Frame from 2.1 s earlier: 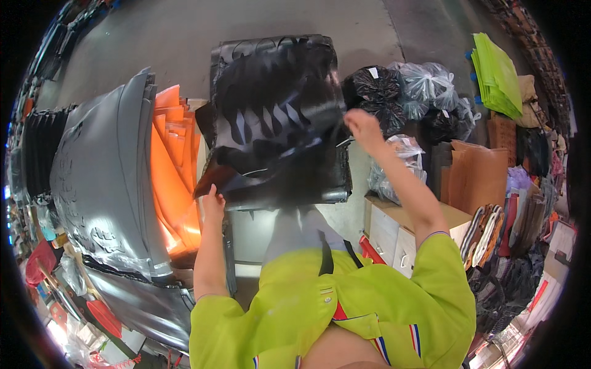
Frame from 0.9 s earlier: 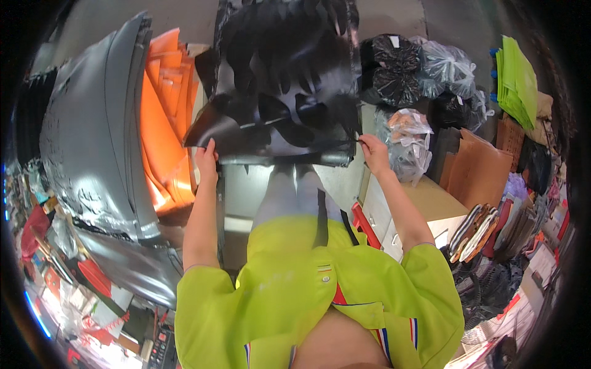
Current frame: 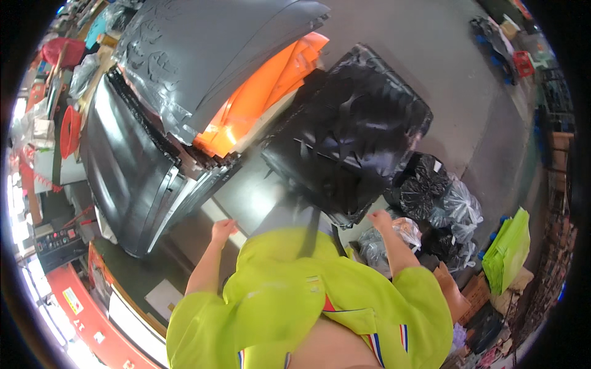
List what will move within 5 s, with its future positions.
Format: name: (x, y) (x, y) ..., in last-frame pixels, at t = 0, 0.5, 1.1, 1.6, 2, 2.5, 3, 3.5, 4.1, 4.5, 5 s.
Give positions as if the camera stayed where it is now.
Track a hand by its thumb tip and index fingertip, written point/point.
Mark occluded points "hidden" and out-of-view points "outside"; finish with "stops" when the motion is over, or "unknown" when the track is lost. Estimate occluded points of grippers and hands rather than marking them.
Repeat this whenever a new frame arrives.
smooth black rubber sheet: (125, 166) (125, 166) (125, 166) (116, 169) (98, 156) (107, 148) (87, 180) (120, 168) (124, 163) (112, 166) (128, 158)
left hand: (234, 220)/(236, 223) (208, 242)/(210, 241) (162, 214)/(145, 202) (135, 209)/(132, 208) (88, 164)/(85, 172) (88, 128)/(90, 129) (80, 213)/(76, 213) (142, 232)/(138, 228) (136, 212)/(139, 213) (117, 225)/(119, 223) (135, 241)/(139, 238)
right hand: (368, 215)/(372, 219) (291, 205)/(291, 193) (191, 157)/(197, 143) (167, 147)/(173, 134) (165, 128)/(170, 128) (186, 129)/(184, 136) (128, 114)/(131, 114) (150, 133)/(155, 135) (100, 148)/(108, 156) (135, 147)/(137, 151) (121, 118)/(132, 125)

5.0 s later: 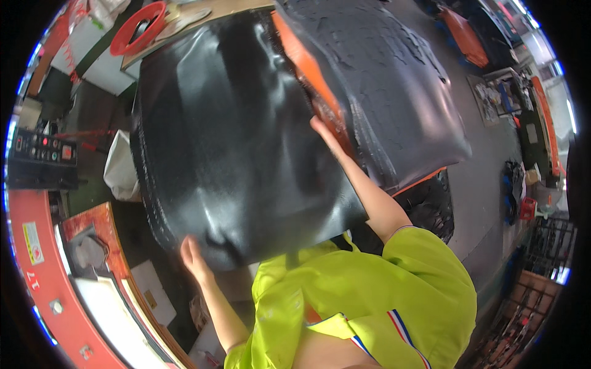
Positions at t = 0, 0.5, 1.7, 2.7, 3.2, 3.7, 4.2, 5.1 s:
smooth black rubber sheet: (238, 143) (234, 151) (212, 151) (225, 150) (218, 147) (232, 137) (154, 282) (150, 331)
left hand: (188, 245)/(190, 240) (185, 258)/(190, 266) (197, 222)/(193, 212) (200, 252)/(203, 258) (192, 236)/(190, 246) (146, 203)/(143, 205) outside outside
right hand: (326, 120)/(301, 125) (313, 128)/(310, 130) (210, 227)/(201, 196) (315, 136)/(311, 139) (313, 130)/(312, 127) (307, 103)/(312, 91) (178, 168)/(181, 163) (91, 278)/(94, 274)

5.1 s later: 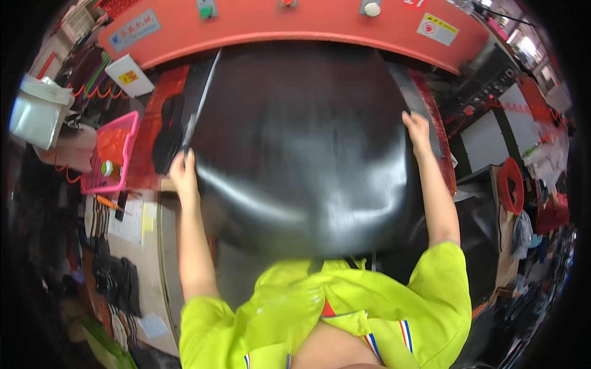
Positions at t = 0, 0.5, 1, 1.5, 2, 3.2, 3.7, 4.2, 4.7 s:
smooth black rubber sheet: (300, 143) (296, 116) (301, 105) (295, 103) (301, 111) (307, 102) (306, 105) (290, 99) (290, 99)
grey sole-shaped cutting die: (416, 103) (416, 103) (416, 103) (416, 103) (416, 103) (419, 128) (418, 133) (382, 107) (240, 88)
left hand: (191, 156)/(194, 158) (195, 145)/(191, 140) (202, 120)/(190, 119) (209, 121)/(195, 121) (182, 139)/(167, 134) (199, 132)/(189, 118) (213, 133)/(203, 116) (227, 133)/(210, 117) (221, 143)/(214, 124)
right hand: (404, 115)/(401, 119) (387, 131)/(391, 117) (382, 109)/(397, 106) (387, 113)/(402, 108) (392, 112)/(405, 109) (419, 128)/(434, 120) (409, 149)/(424, 125) (390, 113)/(389, 101) (227, 89)/(248, 77)

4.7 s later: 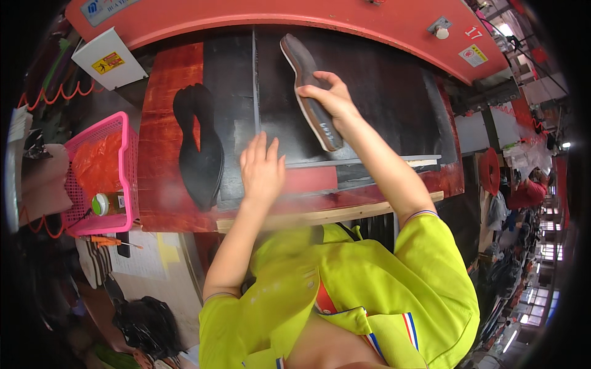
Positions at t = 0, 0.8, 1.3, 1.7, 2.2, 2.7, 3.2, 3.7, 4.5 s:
grey sole-shaped cutting die: (311, 92) (289, 96) (285, 85) (284, 42) (284, 43) (284, 43) (284, 44) (316, 90) (328, 59)
red sliding press tray with wooden handle: (323, 155) (323, 155) (323, 155) (323, 155) (315, 75) (310, 61) (316, 93) stops
left hand: (283, 159)/(271, 135) (298, 170)/(269, 135) (296, 155)/(271, 129) (283, 102)/(262, 75) outside (307, 80)/(300, 74) (286, 84)/(265, 67) (283, 137)/(254, 112) (273, 79)/(254, 61)
right hand: (300, 93)/(315, 76) (273, 127)/(297, 83) (269, 117)/(290, 73) (292, 88)/(304, 60) (318, 91)/(323, 81) (316, 83)/(322, 76) (291, 83)/(311, 53) (315, 97)/(319, 70) (324, 77)/(342, 54)

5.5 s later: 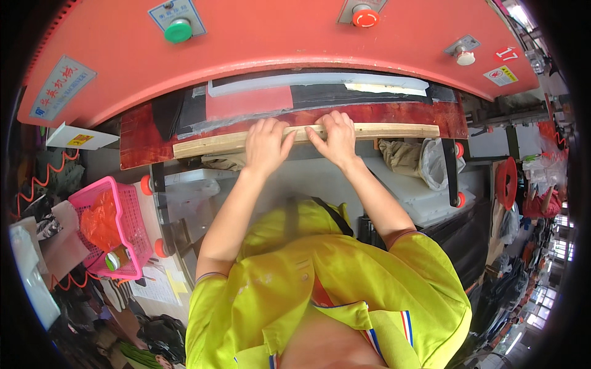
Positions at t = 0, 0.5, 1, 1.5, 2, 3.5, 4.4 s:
grey sole-shaped cutting die: (299, 101) (299, 95) (334, 175) (358, 158) (355, 95) (349, 127) (396, 137)
red sliding press tray with wooden handle: (300, 95) (316, 215) (316, 215) (316, 215) (309, 155) (338, 202) (338, 202)
left hand: (293, 134)/(285, 128) (303, 189)/(287, 161) (311, 238)/(280, 196) (309, 232)/(285, 191) (329, 211)/(328, 196) (351, 201)/(338, 161) (350, 215)/(340, 181)
right hand: (309, 131)/(321, 127) (309, 166)/(325, 144) (334, 201)/(343, 156) (342, 191)/(362, 153) (450, 90)/(439, 90) (330, 163)/(359, 122) (385, 169)/(404, 136)

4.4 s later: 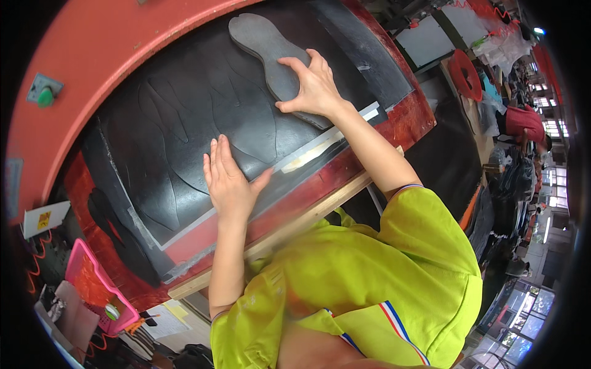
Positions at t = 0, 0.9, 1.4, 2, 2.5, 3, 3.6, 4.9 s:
smooth black rubber sheet: (226, 111) (226, 111) (226, 111) (226, 111) (226, 111) (261, 104) (257, 108) (200, 93)
grey sole-shaped cutting die: (279, 66) (256, 37) (245, 23) (275, 65) (344, 62) (390, 83) (404, 91) hidden
red sliding press tray with wooden handle: (259, 171) (208, 77) (217, 92) (266, 172) stops
left hand: (265, 168)/(224, 138) (231, 98)/(220, 94) (243, 121)/(233, 119) (282, 169)/(269, 147) (287, 179)/(276, 163) (257, 161)/(257, 156) (322, 138)/(317, 99) (233, 97)/(225, 75)
right hand: (282, 103)/(284, 60) (265, 66)/(272, 66) (278, 92)/(286, 91) (281, 114)/(288, 66) (354, 66)/(348, 51) (382, 109)/(393, 82) (339, 117)/(321, 113) outside

